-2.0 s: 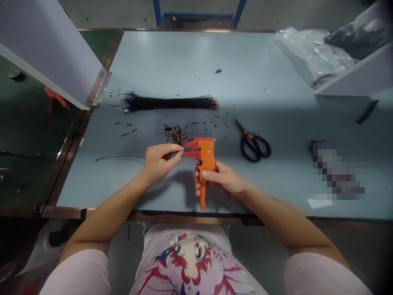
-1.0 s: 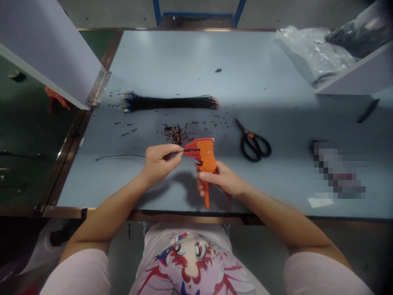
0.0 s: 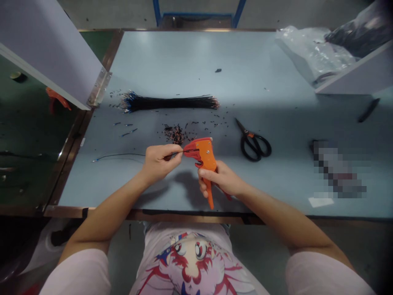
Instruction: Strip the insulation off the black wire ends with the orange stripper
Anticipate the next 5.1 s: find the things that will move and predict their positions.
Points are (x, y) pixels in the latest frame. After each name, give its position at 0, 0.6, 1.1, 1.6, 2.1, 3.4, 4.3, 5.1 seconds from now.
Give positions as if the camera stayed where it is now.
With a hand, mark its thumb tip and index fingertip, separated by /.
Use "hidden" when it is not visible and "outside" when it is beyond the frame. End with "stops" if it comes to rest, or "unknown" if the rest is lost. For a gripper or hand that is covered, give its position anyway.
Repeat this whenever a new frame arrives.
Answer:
orange wire stripper: (208, 161) (210, 157) (227, 141) (207, 154) (205, 154) (208, 160) (205, 163) (204, 167)
black wire with blue tip: (144, 156) (143, 156) (123, 149) (127, 150) (136, 157) (154, 161) (142, 172) (141, 175)
left hand: (179, 153)/(183, 156) (180, 151)/(183, 154) (163, 140)/(166, 142) (164, 139)/(165, 140) (168, 137)/(170, 137) (193, 160)/(193, 160) (185, 167)/(183, 172) (189, 172)/(188, 178)
right hand: (197, 172)/(203, 181) (200, 166)/(208, 179) (215, 148)/(216, 158) (200, 165)/(199, 164) (199, 165)/(197, 162) (206, 177)/(197, 171) (198, 180)/(196, 174) (194, 183)/(197, 184)

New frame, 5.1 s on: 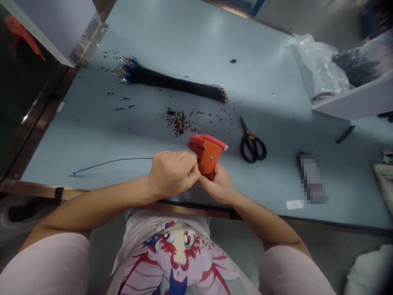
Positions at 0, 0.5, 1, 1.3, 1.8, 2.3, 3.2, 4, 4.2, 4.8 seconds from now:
orange wire stripper: (208, 161) (207, 162) (206, 162) (205, 160) (202, 155) (208, 149) (207, 154) (207, 156) stops
left hand: (193, 164)/(190, 170) (193, 165)/(190, 171) (193, 165)/(190, 171) (193, 164)/(189, 168) (191, 159)/(188, 162) (187, 152)/(185, 155) (192, 158)/(190, 161) stops
right hand: (194, 175)/(197, 177) (191, 174)/(198, 180) (191, 173)/(199, 180) (192, 170)/(200, 181) (190, 166)/(195, 174) (197, 163)/(195, 157) (193, 169)/(196, 167) (192, 168)/(197, 173) (193, 167)/(198, 174) (193, 170)/(200, 175)

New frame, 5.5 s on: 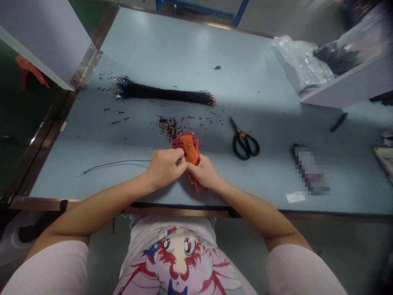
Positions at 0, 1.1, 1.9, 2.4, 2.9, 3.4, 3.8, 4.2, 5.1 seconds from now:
orange wire stripper: (192, 154) (196, 154) (196, 155) (196, 155) (208, 143) (209, 143) (218, 139) (212, 140) (207, 152)
black wire with blue tip: (135, 161) (137, 159) (136, 159) (135, 159) (134, 160) (138, 155) (139, 158) (132, 156) (144, 160)
left hand: (183, 159)/(180, 164) (183, 159)/(181, 164) (184, 162)/(181, 166) (184, 161)/(181, 165) (182, 157)/(180, 163) (185, 156)/(189, 156) (183, 158)/(184, 161) (176, 143)/(177, 144) (188, 151)/(189, 151)
right hand: (183, 164)/(190, 170) (184, 168)/(188, 170) (184, 167)/(189, 169) (185, 167)/(189, 170) (194, 152)/(201, 160) (197, 153)/(197, 148) (202, 146)/(207, 142) (199, 148)/(201, 146) (204, 163)/(196, 160)

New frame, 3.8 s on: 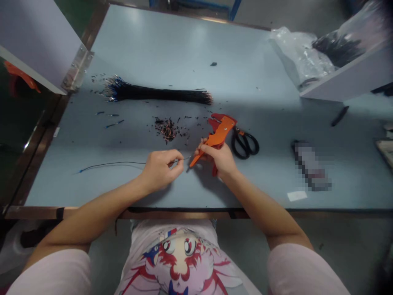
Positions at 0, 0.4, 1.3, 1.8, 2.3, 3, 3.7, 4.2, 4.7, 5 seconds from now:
orange wire stripper: (216, 139) (210, 141) (204, 154) (203, 159) (204, 160) (205, 148) (203, 145) (207, 141) (196, 152) (196, 151)
black wire with blue tip: (134, 162) (127, 161) (140, 165) (141, 167) (141, 167) (129, 167) (127, 164) (122, 158) (124, 160) (120, 159)
left hand: (180, 160)/(182, 163) (173, 145)/(174, 146) (185, 154)/(186, 154) (191, 160)/(191, 157) (191, 161)/(191, 159) (179, 146)/(177, 146) (172, 141)/(173, 142) (170, 146)/(172, 145) (177, 154)/(178, 154) (173, 150)/(175, 150)
right hand: (199, 147)/(204, 143) (196, 150)/(199, 147) (201, 166)/(193, 163) (200, 169)/(193, 171) (197, 171)/(195, 173) (195, 156)/(196, 158) (202, 171)/(197, 150) (196, 164)/(195, 149) (192, 174)/(188, 159) (191, 173)/(187, 159)

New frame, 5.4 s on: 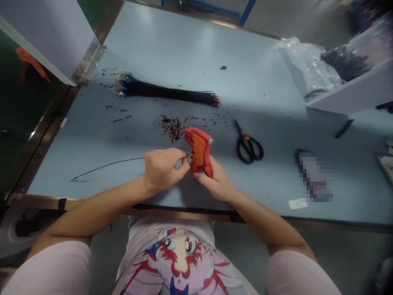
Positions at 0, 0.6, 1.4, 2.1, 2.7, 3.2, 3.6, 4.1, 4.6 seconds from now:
orange wire stripper: (200, 152) (201, 154) (201, 153) (217, 144) (212, 143) (219, 149) (218, 144) (222, 140) (213, 143)
black wire with blue tip: (131, 159) (132, 160) (134, 162) (147, 161) (140, 162) (145, 162) (144, 154) (132, 154) (125, 148)
left hand: (183, 157)/(184, 160) (184, 159)/(184, 163) (185, 156)/(184, 162) (188, 156)/(186, 159) (178, 136)/(171, 139) (190, 159)/(185, 159) (192, 160)/(198, 158) (178, 145)/(184, 143) (169, 130)/(173, 126)
right hand: (196, 173)/(193, 162) (193, 171)/(193, 168) (191, 163)/(196, 168) (205, 164)/(202, 154) (207, 158)/(199, 150) (213, 172)/(201, 160) (205, 169)/(200, 155) (211, 153)/(204, 146) (212, 152)/(199, 151)

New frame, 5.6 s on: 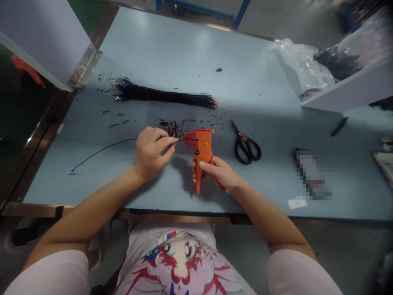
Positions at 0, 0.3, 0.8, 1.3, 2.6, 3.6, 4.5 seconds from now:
orange wire stripper: (204, 153) (205, 154) (206, 154) (207, 155) (211, 150) (213, 155) (209, 152)
black wire with blue tip: (131, 139) (131, 140) (130, 144) (131, 148) (132, 141) (124, 142) (128, 141)
left hand: (174, 143)/(177, 142) (175, 144)/(178, 142) (176, 145)/(177, 145) (177, 148)/(177, 149) (173, 141)/(175, 142) (167, 134)/(169, 134) (171, 139)/(173, 138)
right hand: (198, 163)/(194, 166) (198, 165)/(194, 168) (199, 164)/(197, 172) (197, 167)/(204, 181) (201, 168)/(196, 164) (213, 172)/(199, 169) (204, 173)/(195, 163)

